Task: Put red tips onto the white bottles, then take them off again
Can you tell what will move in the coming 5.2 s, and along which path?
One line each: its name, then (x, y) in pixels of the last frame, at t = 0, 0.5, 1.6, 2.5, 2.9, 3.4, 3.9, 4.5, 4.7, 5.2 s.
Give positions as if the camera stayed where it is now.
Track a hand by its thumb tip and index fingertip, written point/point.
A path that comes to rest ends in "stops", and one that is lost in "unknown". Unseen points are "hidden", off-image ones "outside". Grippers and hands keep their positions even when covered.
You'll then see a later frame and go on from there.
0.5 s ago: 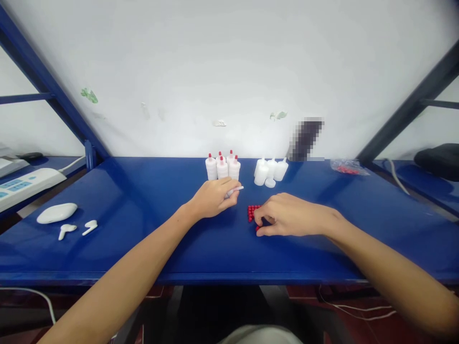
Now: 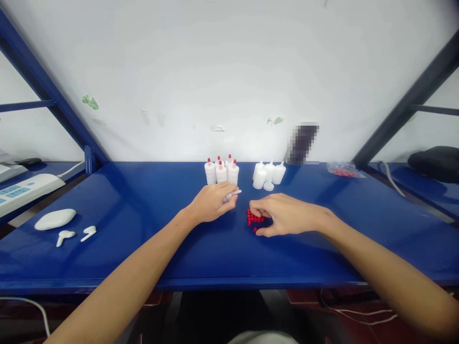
white plastic bottle: (227, 196) (227, 195) (276, 175) hidden hidden hidden hidden hidden hidden hidden
white plastic bottle: hidden hidden (227, 198) (236, 197) (240, 201) (232, 209) stops
small red tip: hidden hidden (236, 193) (247, 192) (256, 207) (269, 229) (261, 227) stops
left hand: (235, 197)/(238, 195) (235, 196)/(237, 194) (242, 200)/(240, 191) (246, 202)/(245, 195) (248, 204)/(247, 202) (244, 221)/(234, 214) (249, 223)/(235, 215) stops
right hand: (259, 233)/(266, 219) (257, 226)/(264, 213) (273, 177)/(278, 186) (256, 191)/(255, 192) (251, 193)/(260, 204) (270, 237)/(277, 237) (266, 236)/(275, 235) (263, 231)/(261, 232) stops

